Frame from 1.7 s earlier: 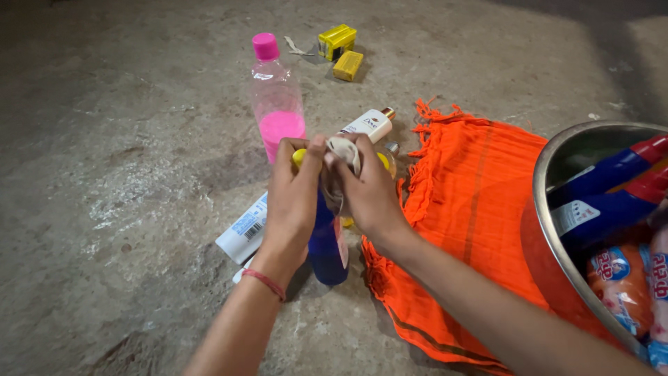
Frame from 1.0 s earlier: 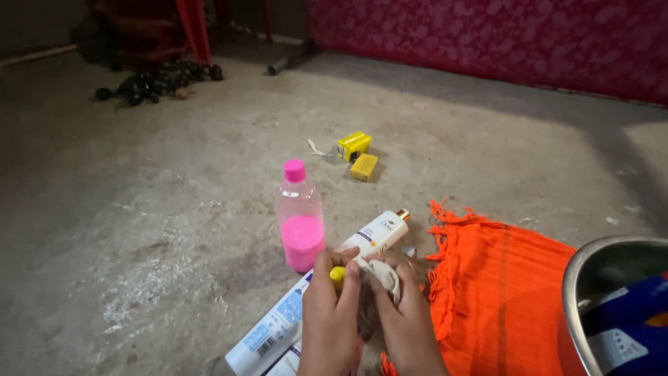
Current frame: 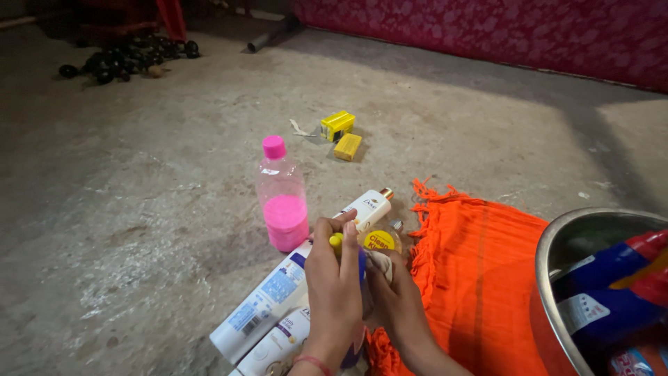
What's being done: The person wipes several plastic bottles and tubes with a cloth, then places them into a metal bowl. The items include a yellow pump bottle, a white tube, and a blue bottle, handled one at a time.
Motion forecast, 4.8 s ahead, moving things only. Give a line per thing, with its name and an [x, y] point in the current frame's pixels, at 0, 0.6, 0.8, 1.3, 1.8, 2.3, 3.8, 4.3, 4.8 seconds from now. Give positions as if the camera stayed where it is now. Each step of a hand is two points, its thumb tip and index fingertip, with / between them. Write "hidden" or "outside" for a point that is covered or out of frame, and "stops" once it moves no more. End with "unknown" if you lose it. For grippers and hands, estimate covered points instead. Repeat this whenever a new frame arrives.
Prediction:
blue cleaner bottle with yellow cap: [356, 292] [360, 298] [365, 296] [362, 289] [370, 292] [390, 310] [431, 304] [428, 303] [427, 299]
off-white wiping cloth: [380, 266] [385, 267] [388, 268] [370, 239] [364, 233] [406, 278] [446, 267] [440, 266] [439, 261]
left hand: [349, 225]/[354, 224] [351, 231]/[354, 235] [359, 237]/[357, 241] [354, 234]/[346, 220] [348, 234]/[362, 222] [405, 270]/[387, 249] [441, 250]/[431, 259] [434, 253]/[418, 251] [433, 249]/[403, 246]
right hand: [371, 257]/[365, 247] [377, 256]/[369, 252] [381, 258]/[369, 251] [377, 228]/[355, 224] [359, 220]/[362, 228] [411, 256]/[392, 261] [439, 252]/[433, 275] [441, 240]/[426, 257] [447, 237]/[433, 259]

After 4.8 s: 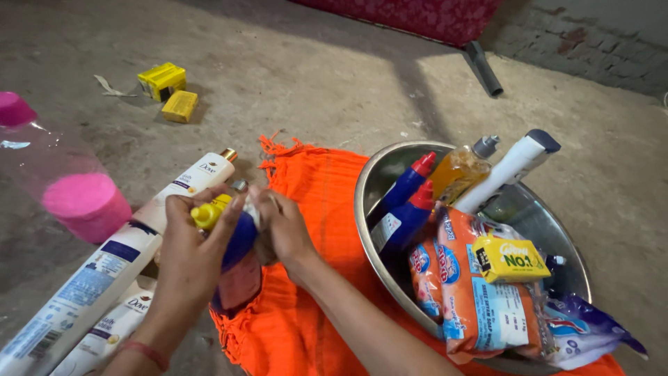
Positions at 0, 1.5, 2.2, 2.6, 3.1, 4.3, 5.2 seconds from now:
blue cleaner bottle with yellow cap: [236, 253] [230, 256] [230, 268] [218, 263] [216, 270] [205, 277] [170, 249]
off-white wiping cloth: [256, 214] [248, 225] [247, 241] [246, 235] [249, 246] [247, 260] [255, 279]
left hand: [234, 202]/[209, 205] [206, 217]/[193, 205] [220, 224]/[181, 221] [241, 243]/[185, 235] [248, 269]/[186, 247] [236, 283]/[203, 266] [160, 222]/[143, 213]
right hand: [260, 189]/[251, 213] [232, 203]/[220, 208] [232, 233]/[227, 239] [229, 231]/[228, 239] [229, 241]/[226, 253] [233, 240]/[233, 257] [235, 240]/[218, 261]

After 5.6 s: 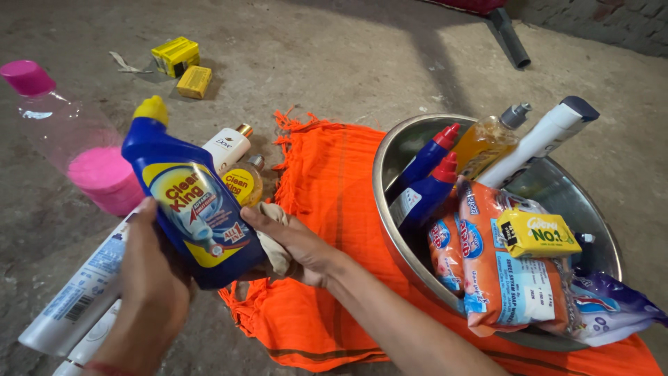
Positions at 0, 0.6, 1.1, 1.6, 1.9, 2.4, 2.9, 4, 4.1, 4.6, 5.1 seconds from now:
blue cleaner bottle with yellow cap: [195, 209] [220, 219] [214, 214] [223, 216] [216, 217] [237, 222] [235, 215] [235, 214] [231, 215] [242, 226] [214, 212]
off-white wiping cloth: [273, 240] [245, 198] [259, 220] [235, 215] [224, 238] [259, 207] [283, 214] [246, 217] [240, 226] [223, 201] [226, 205]
left hand: [143, 206]/[176, 189] [171, 212]/[208, 210] [170, 205]/[209, 202] [192, 208]/[216, 202] [185, 208]/[218, 204] [195, 210]/[216, 201] [191, 204]/[217, 197] [197, 202]/[229, 197] [195, 202]/[227, 198] [202, 218]/[229, 207] [175, 201]/[208, 194]
right hand: [249, 210]/[229, 221] [255, 166]/[253, 182] [251, 202]/[263, 202] [223, 221]/[235, 190] [212, 258]/[214, 220] [247, 201]/[261, 183] [280, 198]/[271, 205] [232, 222]/[243, 194] [228, 237]/[234, 205] [210, 213]/[215, 179] [216, 216]/[227, 173]

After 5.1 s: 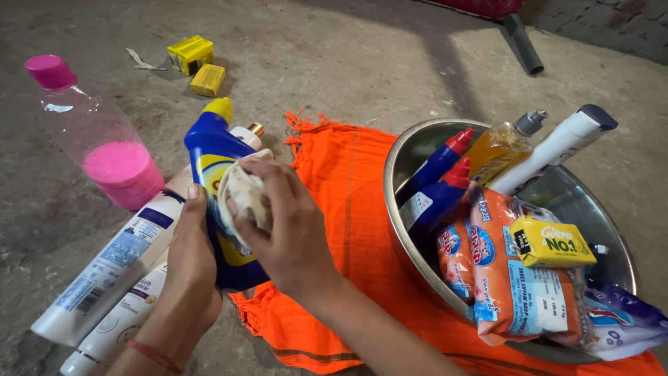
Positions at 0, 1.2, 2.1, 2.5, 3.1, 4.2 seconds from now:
blue cleaner bottle with yellow cap: [230, 204] [229, 187] [236, 171] [224, 187] [221, 198] [231, 206]
off-white wiping cloth: [244, 196] [292, 203] [291, 169] [265, 183] [268, 187] [252, 178]
left hand: [192, 190]/[224, 185] [232, 176]/[237, 169] [203, 167]/[213, 161] [228, 177]/[218, 165] [176, 187]/[216, 175] [205, 184]/[225, 175]
right hand: [235, 207]/[247, 164] [291, 178]/[268, 179] [287, 140]/[288, 159] [260, 148]/[250, 170] [258, 164]/[248, 171] [235, 167]/[251, 149]

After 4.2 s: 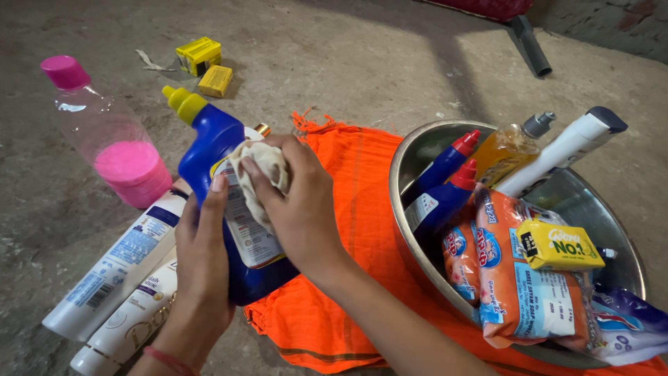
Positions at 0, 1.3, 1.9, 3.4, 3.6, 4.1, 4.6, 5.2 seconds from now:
blue cleaner bottle with yellow cap: [239, 204] [247, 212] [205, 203] [156, 141] [154, 131] [152, 120] [171, 148] [138, 134]
off-white wiping cloth: [260, 175] [276, 157] [283, 229] [272, 246] [273, 236] [263, 243] [277, 228] [255, 249]
left hand: [214, 181]/[233, 173] [217, 187]/[249, 185] [165, 175]/[211, 168] [148, 143]/[118, 130] [155, 140]/[117, 121] [171, 126]/[113, 109] [208, 167]/[138, 147] [166, 146]/[106, 126]
right hand: [243, 165]/[258, 147] [265, 140]/[266, 143] [271, 210]/[270, 207] [284, 216]/[248, 210] [276, 204]/[248, 199] [258, 207]/[230, 201] [271, 201]/[252, 196] [255, 215]/[237, 204]

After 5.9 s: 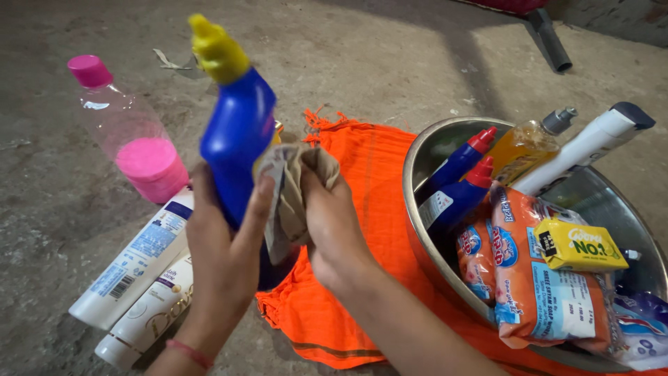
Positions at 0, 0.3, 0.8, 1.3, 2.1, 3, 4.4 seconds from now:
blue cleaner bottle with yellow cap: [247, 167] [260, 206] [260, 214] [266, 233] [266, 222] [266, 243] [267, 232]
off-white wiping cloth: [295, 193] [315, 152] [277, 122] [295, 124] [261, 178] [241, 206] [253, 189]
left hand: [266, 181]/[235, 161] [279, 219]/[240, 185] [281, 233]/[246, 202] [279, 247]/[248, 215] [271, 217]/[234, 184] [262, 202]/[257, 175] [266, 210]/[257, 182]
right hand: [303, 160]/[285, 157] [313, 118]/[316, 147] [251, 128]/[276, 99] [274, 142]/[280, 121] [246, 183]/[241, 159] [235, 212]/[231, 181] [249, 204]/[243, 172]

